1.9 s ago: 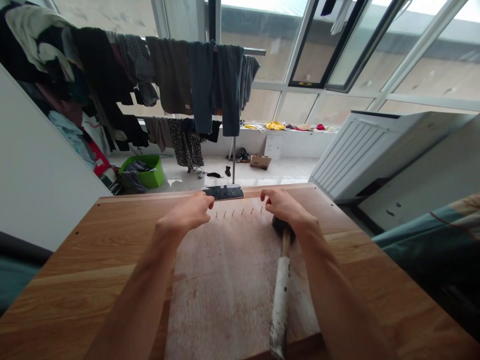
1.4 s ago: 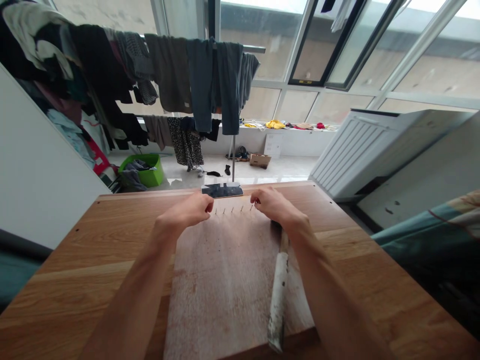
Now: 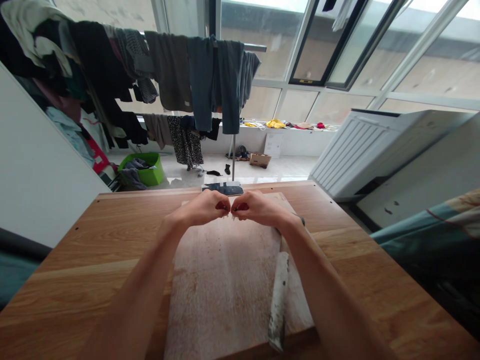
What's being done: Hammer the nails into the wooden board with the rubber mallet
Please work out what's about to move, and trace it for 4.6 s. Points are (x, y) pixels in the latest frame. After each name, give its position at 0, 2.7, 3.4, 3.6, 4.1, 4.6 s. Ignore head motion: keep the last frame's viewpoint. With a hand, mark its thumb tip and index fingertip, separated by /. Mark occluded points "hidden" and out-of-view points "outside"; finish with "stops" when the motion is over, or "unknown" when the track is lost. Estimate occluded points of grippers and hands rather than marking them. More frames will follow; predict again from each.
rubber mallet with white handle: (282, 260) (282, 260) (264, 267) (261, 270) (280, 267) (288, 233)
left hand: (226, 214)/(229, 217) (141, 303)/(145, 287) (220, 257)/(221, 229) (220, 257)/(223, 233) (223, 257)/(229, 240) (256, 242)/(268, 232)
right hand: (237, 214)/(235, 219) (306, 272)/(302, 265) (262, 261)/(257, 247) (259, 257)/(257, 248) (275, 253)/(272, 238) (279, 223)/(282, 211)

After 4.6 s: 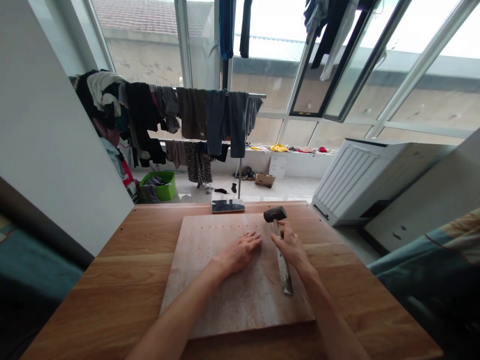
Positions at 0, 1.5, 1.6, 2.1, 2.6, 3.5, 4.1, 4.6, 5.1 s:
metal nail: hidden hidden hidden hidden hidden hidden hidden (257, 225) (247, 223)
left hand: (253, 248)/(263, 241) (251, 224)/(254, 224) (251, 225)/(254, 225) (256, 227)/(259, 227) (256, 226)/(258, 227) (260, 229)/(260, 225) (267, 247)/(270, 248) (254, 231)/(260, 227) (247, 222)/(249, 222)
right hand: (272, 234)/(275, 224) (269, 233)/(268, 227) (270, 234)/(268, 228) (269, 234)/(269, 233) (272, 231)/(271, 234) (274, 232)/(271, 232) (277, 229)/(277, 236) (275, 230)/(274, 235) (269, 233)/(267, 231)

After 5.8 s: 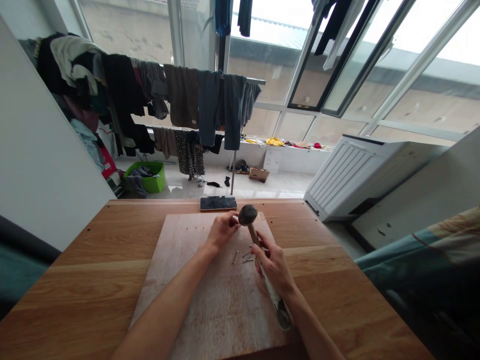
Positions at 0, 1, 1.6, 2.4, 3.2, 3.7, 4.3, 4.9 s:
rubber mallet with white handle: (260, 258) (275, 251) (272, 252) (249, 256) (259, 252) (258, 253) (257, 254) (242, 254)
metal nail: hidden hidden hidden hidden (240, 258) (220, 216) (220, 224) (219, 224)
left hand: (240, 225)/(243, 218) (245, 243)/(250, 245) (224, 224)/(231, 228) (228, 225)/(232, 219) (235, 259)/(237, 264) (220, 220)/(223, 218) (218, 225)/(222, 223) (219, 224)/(223, 220)
right hand: (252, 244)/(251, 229) (268, 235)/(266, 227) (265, 237)/(264, 225) (240, 244)/(238, 229) (252, 239)/(249, 230) (253, 238)/(250, 228) (249, 240)/(247, 229) (232, 241)/(230, 226)

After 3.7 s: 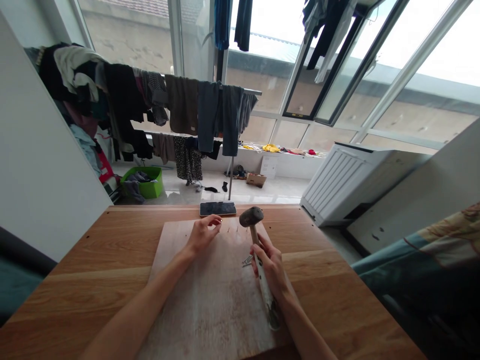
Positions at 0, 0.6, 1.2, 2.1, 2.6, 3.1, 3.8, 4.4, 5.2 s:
rubber mallet with white handle: (259, 258) (257, 259) (243, 259) (241, 261) (272, 251) (268, 251) (264, 254) (251, 257) (228, 264)
metal nail: hidden hidden hidden hidden hidden (246, 252) (211, 228) (211, 232) (210, 232)
left hand: (220, 226)/(223, 224) (218, 230)/(222, 229) (220, 230)/(223, 226) (218, 231)/(223, 224) (248, 263)/(251, 264) (239, 257)/(245, 261) (206, 232)/(215, 227) (210, 232)/(213, 225) (209, 233)/(211, 230)
right hand: (253, 243)/(250, 233) (250, 245)/(247, 234) (233, 246)/(231, 231) (232, 250)/(229, 236) (266, 233)/(264, 236) (264, 235)/(261, 236) (259, 237)/(257, 233) (244, 241)/(241, 232) (219, 250)/(217, 235)

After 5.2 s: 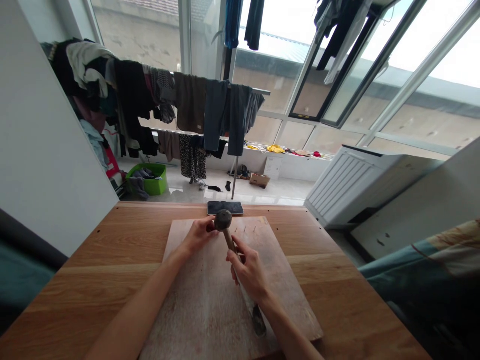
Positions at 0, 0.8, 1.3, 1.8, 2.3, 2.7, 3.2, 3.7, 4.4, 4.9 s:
rubber mallet with white handle: (238, 264) (281, 248) (274, 250) (271, 252) (266, 253) (263, 254) (237, 256) (232, 260) (228, 263) (243, 252)
metal nail: hidden hidden (259, 259) (230, 240) (210, 228) (209, 230) stops
left hand: (217, 232)/(219, 229) (256, 267)/(258, 268) (247, 264)/(254, 264) (229, 239)/(232, 240) (210, 227)/(213, 227) (210, 230)/(213, 230) (210, 229)/(213, 229) (211, 231)/(214, 223) (210, 231)/(213, 226) (213, 231)/(214, 220)
right hand: (229, 250)/(226, 235) (281, 231)/(277, 236) (271, 233)/(269, 236) (268, 233)/(265, 236) (262, 236)/(260, 233) (259, 237)/(256, 232) (231, 241)/(231, 227) (225, 247)/(222, 233) (219, 251)/(216, 237) (242, 240)/(239, 230)

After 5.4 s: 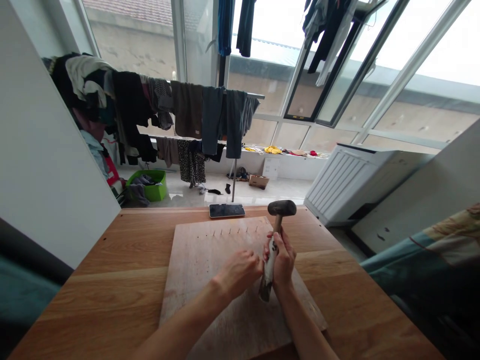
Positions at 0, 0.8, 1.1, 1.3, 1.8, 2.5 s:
rubber mallet with white handle: (273, 245) (264, 248) (261, 249) (260, 250) (239, 257) (227, 266)
metal nail: hidden (225, 244) (205, 234) stops
left hand: (257, 265)/(261, 265) (221, 249)/(226, 248) (206, 232)/(205, 233) (206, 233)/(205, 234) stops
right hand: (275, 232)/(270, 235) (262, 235)/(260, 231) (258, 236)/(255, 237) (257, 237)/(254, 236) (233, 244)/(231, 229) (219, 254)/(214, 241)

